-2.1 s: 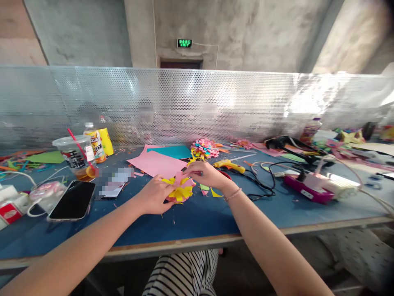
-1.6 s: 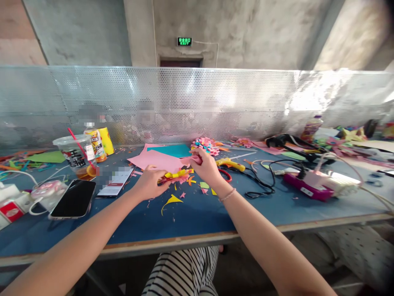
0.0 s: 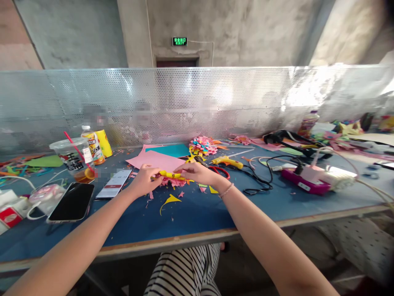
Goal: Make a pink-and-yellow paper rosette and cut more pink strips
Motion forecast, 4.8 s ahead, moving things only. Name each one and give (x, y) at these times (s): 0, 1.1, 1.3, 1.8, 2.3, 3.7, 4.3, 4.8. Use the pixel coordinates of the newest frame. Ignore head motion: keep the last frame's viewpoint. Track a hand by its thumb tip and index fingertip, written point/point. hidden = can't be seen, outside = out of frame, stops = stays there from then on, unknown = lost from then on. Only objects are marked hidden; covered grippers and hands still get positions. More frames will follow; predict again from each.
pink-and-yellow paper rosette: (172, 176) (172, 194) (173, 193) (175, 190) (172, 188) stops
yellow hot glue gun: (227, 162) (227, 162) (227, 162) (222, 161) (215, 141) (184, 164) (177, 166) (177, 166)
left hand: (163, 176)/(162, 178) (167, 197)/(169, 196) (169, 195)/(173, 195) (169, 193)/(174, 193) (161, 186)/(170, 187) (162, 191)/(166, 177) (163, 190)/(165, 176) (163, 190)/(166, 180)
right hand: (180, 174)/(174, 173) (179, 195)/(177, 199) (177, 193)/(179, 200) (231, 163)/(230, 160) (221, 150)/(219, 146) (191, 166)/(193, 164) (183, 170)/(183, 164) (185, 167)/(184, 164)

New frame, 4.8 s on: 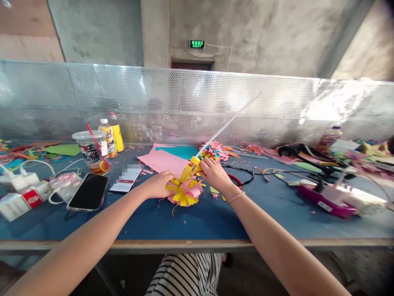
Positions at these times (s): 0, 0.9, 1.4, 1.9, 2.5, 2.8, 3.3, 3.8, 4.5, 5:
yellow hot glue gun: (191, 169) (194, 167) (196, 165) (195, 165) (200, 166) (200, 166) (210, 157) (239, 159) (236, 169) (256, 173)
left hand: (176, 191)/(179, 182) (175, 191)/(180, 182) (176, 191)/(180, 182) (175, 191)/(181, 182) (177, 191)/(181, 182) (177, 192)/(181, 182) (177, 191)/(180, 180) (180, 210)/(187, 186) (172, 193)/(176, 189) (171, 192)/(174, 189)
right hand: (199, 171)/(198, 168) (201, 169)/(201, 166) (203, 169)/(202, 165) (204, 168)/(200, 163) (208, 167)/(204, 163) (208, 167)/(204, 163) (212, 163)/(216, 154) (239, 164)/(245, 161) (241, 167)/(235, 163) (236, 167)/(226, 163)

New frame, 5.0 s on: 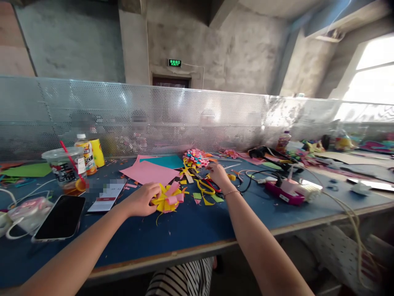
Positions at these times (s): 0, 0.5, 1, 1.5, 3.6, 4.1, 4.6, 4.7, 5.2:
thin curved yellow paper offcut: (187, 165) (187, 165) (187, 165) (177, 161) (129, 161) (129, 164) stops
left hand: (155, 203)/(157, 200) (156, 202)/(158, 199) (156, 202)/(158, 199) (162, 200)/(162, 194) (157, 161)/(155, 157) (166, 167)/(165, 170) (159, 190)/(156, 185) (159, 192)/(155, 188) (158, 188)/(153, 185)
right hand: (214, 172)/(205, 169) (200, 176)/(194, 175) (196, 175)/(190, 173) (199, 161)/(198, 158) (188, 155)/(189, 155) (175, 167)/(173, 167) (184, 174)/(176, 172) (183, 175)/(175, 174) (187, 167)/(183, 163)

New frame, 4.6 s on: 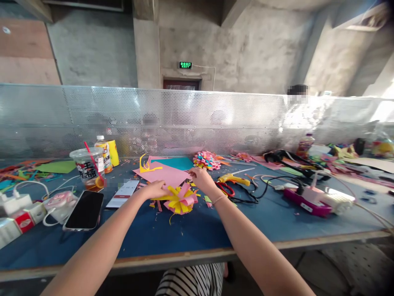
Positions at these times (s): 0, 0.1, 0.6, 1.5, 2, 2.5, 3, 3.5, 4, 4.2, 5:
short yellow paper strip: hidden hidden hidden hidden hidden hidden hidden hidden (197, 175) (197, 175) (177, 176)
left hand: (170, 191)/(167, 186) (171, 193)/(167, 189) (170, 189)/(165, 186) (174, 178)/(175, 171) (176, 172)/(177, 173) (168, 168)/(167, 172) (163, 166)/(161, 169) (139, 173)/(141, 168) unknown
right hand: (195, 176)/(188, 174) (195, 178)/(187, 176) (198, 170)/(195, 165) (192, 171)/(181, 168) (187, 174)/(174, 172) (189, 173)/(178, 170) (178, 184)/(174, 179) (213, 166)/(212, 157) (199, 181)/(200, 181) (201, 178)/(201, 180) (179, 176)/(181, 176)

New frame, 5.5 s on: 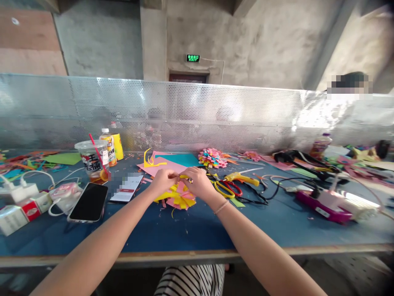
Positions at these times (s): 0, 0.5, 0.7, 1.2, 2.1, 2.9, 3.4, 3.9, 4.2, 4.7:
left hand: (178, 179)/(180, 181) (176, 180)/(178, 183) (175, 175)/(174, 177) (170, 173)/(173, 169) (179, 177)/(179, 179) (179, 182)/(179, 181) (176, 186)/(179, 186) (174, 186)/(178, 187) (174, 187)/(178, 189) (174, 192)/(178, 196)
right hand: (182, 179)/(179, 178) (182, 180)/(178, 181) (183, 180)/(177, 180) (187, 173)/(189, 169) (188, 178)/(184, 179) (186, 178)/(184, 180) (185, 187)/(183, 189) (184, 188)/(181, 189) (185, 188)/(181, 190) (185, 195)/(181, 198)

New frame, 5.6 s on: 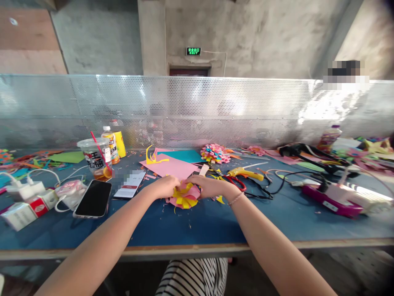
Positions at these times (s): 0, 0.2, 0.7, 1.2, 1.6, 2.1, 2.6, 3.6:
pink-and-yellow paper rosette: (184, 195) (183, 192) (180, 175) (178, 164) (181, 166) (182, 166) (181, 167) (170, 166)
left hand: (173, 191)/(180, 194) (173, 185)/(181, 187) (177, 175)/(179, 163) (169, 159)/(170, 153) (172, 164)/(171, 155) (173, 166)/(170, 153) (176, 171)/(173, 157) (163, 162)/(161, 161)
right hand: (199, 198)/(184, 184) (195, 192)/(184, 185) (192, 166)/(195, 174) (194, 166)/(190, 158) (193, 165)/(193, 158) (193, 168)/(193, 158) (194, 165)/(194, 159) (196, 176)/(193, 169)

